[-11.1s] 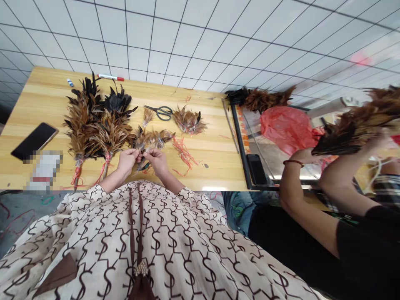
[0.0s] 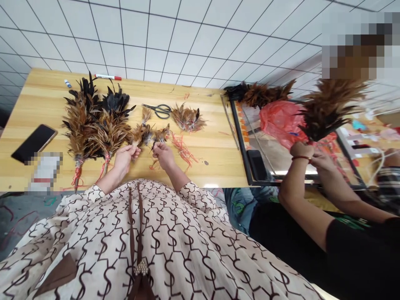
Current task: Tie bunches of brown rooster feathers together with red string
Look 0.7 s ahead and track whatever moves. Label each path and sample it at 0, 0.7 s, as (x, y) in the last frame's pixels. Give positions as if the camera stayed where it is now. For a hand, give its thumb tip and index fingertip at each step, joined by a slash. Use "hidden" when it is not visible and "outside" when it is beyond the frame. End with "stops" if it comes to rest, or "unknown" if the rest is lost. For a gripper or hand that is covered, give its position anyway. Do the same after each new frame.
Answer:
left hand: (140, 145)/(138, 148) (148, 148)/(144, 152)

